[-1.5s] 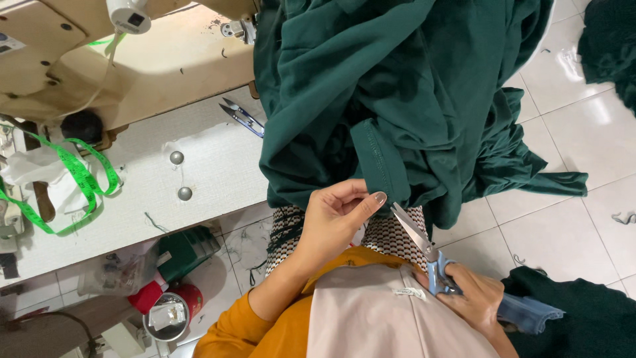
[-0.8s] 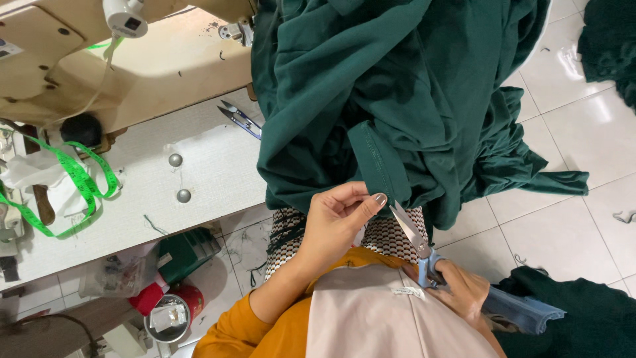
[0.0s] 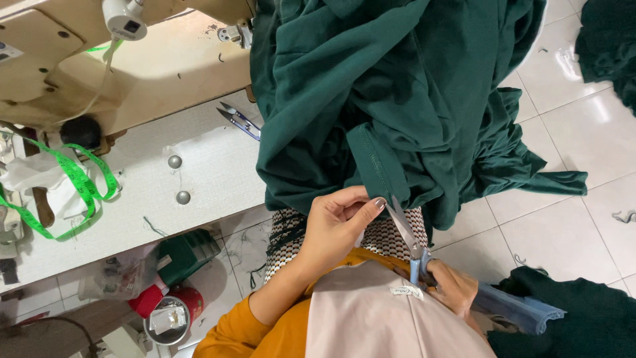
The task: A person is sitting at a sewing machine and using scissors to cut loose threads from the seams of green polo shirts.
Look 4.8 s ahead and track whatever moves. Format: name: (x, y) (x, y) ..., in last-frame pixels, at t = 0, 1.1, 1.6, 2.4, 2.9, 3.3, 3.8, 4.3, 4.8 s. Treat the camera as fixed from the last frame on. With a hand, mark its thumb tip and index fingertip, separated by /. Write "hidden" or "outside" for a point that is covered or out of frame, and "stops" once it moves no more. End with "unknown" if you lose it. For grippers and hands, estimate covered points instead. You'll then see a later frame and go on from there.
left hand: (382, 208)/(373, 218) (380, 203)/(384, 205) (382, 202)/(377, 216) (384, 210)/(390, 205) (382, 207)/(379, 212) (381, 208)/(387, 194) (382, 208)/(385, 204) (385, 206)/(383, 213) (381, 205)/(387, 198)
right hand: (399, 277)/(421, 282) (403, 277)/(421, 274) (408, 272)/(424, 279) (401, 271)/(427, 277) (405, 277)/(419, 275) (395, 269)/(422, 275) (405, 262)/(426, 272) (398, 268)/(425, 272) (406, 261)/(431, 268)

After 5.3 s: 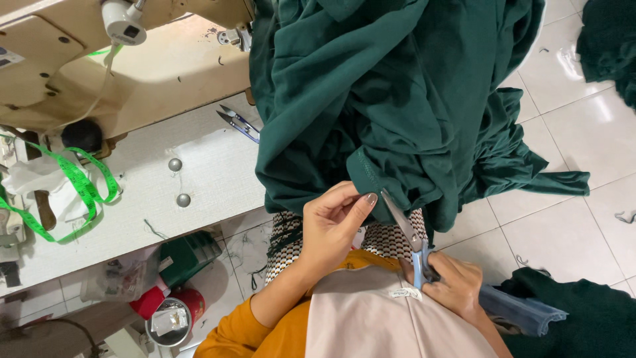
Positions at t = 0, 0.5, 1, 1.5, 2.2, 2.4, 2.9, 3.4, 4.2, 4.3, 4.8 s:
blue-handled scissors: (415, 243) (417, 238) (417, 236) (416, 237) (483, 219) (453, 212) (513, 179) (444, 183) (452, 160) (458, 156) (459, 150)
left hand: (374, 204)/(378, 196) (381, 212)/(384, 210) (382, 211)/(375, 222) (383, 210)/(389, 203) (349, 227)/(352, 230) (352, 229)/(345, 239) (394, 238)/(388, 249) (399, 266)/(413, 230) (368, 191)/(357, 136) (362, 182)/(353, 138) (375, 200)/(376, 183)
right hand: (406, 265)/(428, 275) (401, 265)/(430, 268) (408, 257)/(431, 272) (403, 264)/(432, 270) (421, 278)/(434, 254) (389, 257)/(414, 237) (420, 214)/(444, 210) (430, 278)/(432, 233) (391, 211)/(412, 205) (393, 206)/(413, 204) (394, 195)/(410, 197)

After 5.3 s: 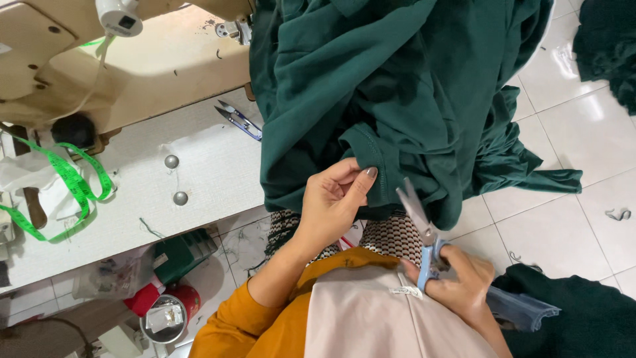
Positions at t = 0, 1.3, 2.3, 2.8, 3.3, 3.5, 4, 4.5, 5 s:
blue-handled scissors: (428, 236) (412, 243) (411, 246) (414, 244) (411, 243) stops
left hand: (373, 179)/(379, 181) (372, 200)/(363, 216) (374, 211)/(375, 217) (375, 213)/(382, 213) (374, 211)/(366, 227) (371, 212)/(375, 205) (373, 216)/(378, 200) (373, 216)/(378, 203) (372, 216)/(376, 197)
right hand: (404, 265)/(438, 260) (418, 272)/(428, 269) (416, 275)/(425, 277) (399, 266)/(427, 276) (407, 267)/(425, 277) (423, 274)/(423, 275) (394, 271)/(422, 272) (403, 262)/(424, 277) (390, 274)/(416, 271)

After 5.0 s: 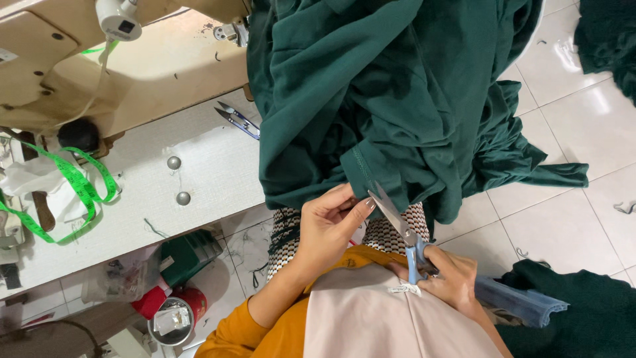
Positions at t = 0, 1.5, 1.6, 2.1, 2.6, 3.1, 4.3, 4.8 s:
left hand: (372, 209)/(376, 190) (374, 209)/(380, 201) (375, 210)/(382, 197) (370, 205)/(375, 187) (377, 212)/(380, 210) (375, 210)/(361, 231) (380, 220)/(385, 213) (376, 214)/(379, 222)

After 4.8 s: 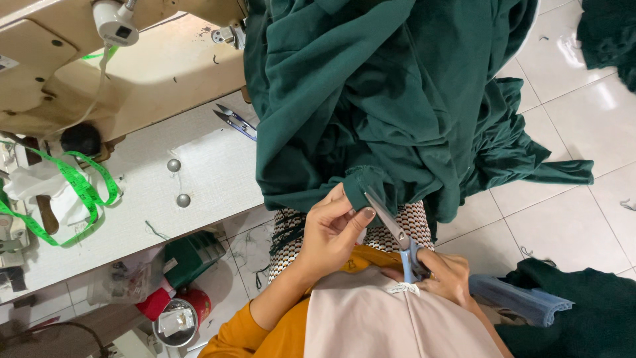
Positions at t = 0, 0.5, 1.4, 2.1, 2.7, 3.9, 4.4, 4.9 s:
left hand: (372, 215)/(375, 222) (372, 221)/(377, 217) (376, 222)/(381, 220) (363, 207)/(373, 191) (373, 221)/(367, 235) (376, 221)/(377, 224) (372, 215)/(369, 234) (371, 219)/(373, 225)
right hand: (386, 273)/(412, 269) (383, 278)/(418, 278) (385, 275)/(422, 271) (395, 262)/(418, 278) (387, 271)/(417, 268) (390, 266)/(410, 262) (384, 270)/(410, 266) (382, 270)/(412, 266)

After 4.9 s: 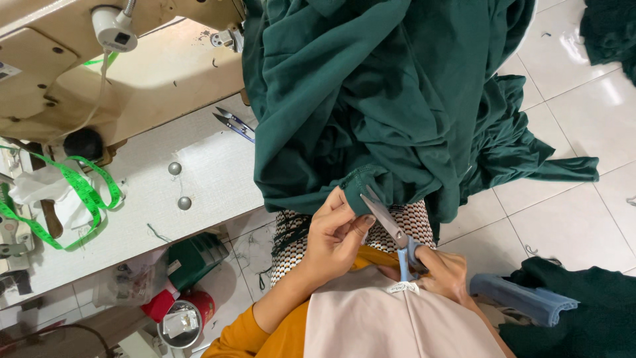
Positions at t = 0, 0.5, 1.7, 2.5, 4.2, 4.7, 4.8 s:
blue-handled scissors: (400, 239) (401, 235) (455, 219) (397, 233) outside hidden hidden
dark green polo shirt: (378, 103) (378, 103) (378, 105) (378, 60) (368, 54) outside outside
left hand: (370, 220)/(372, 226) (371, 222)/(367, 233) (298, 223)/(316, 202) (326, 268)/(357, 260) (143, 281)/(169, 292) (182, 190)/(194, 177) (152, 151)/(151, 138)
right hand: (383, 270)/(413, 267) (388, 264)/(414, 273) (427, 262)/(436, 261) (383, 297)/(398, 273) (390, 91)/(434, 63) unknown

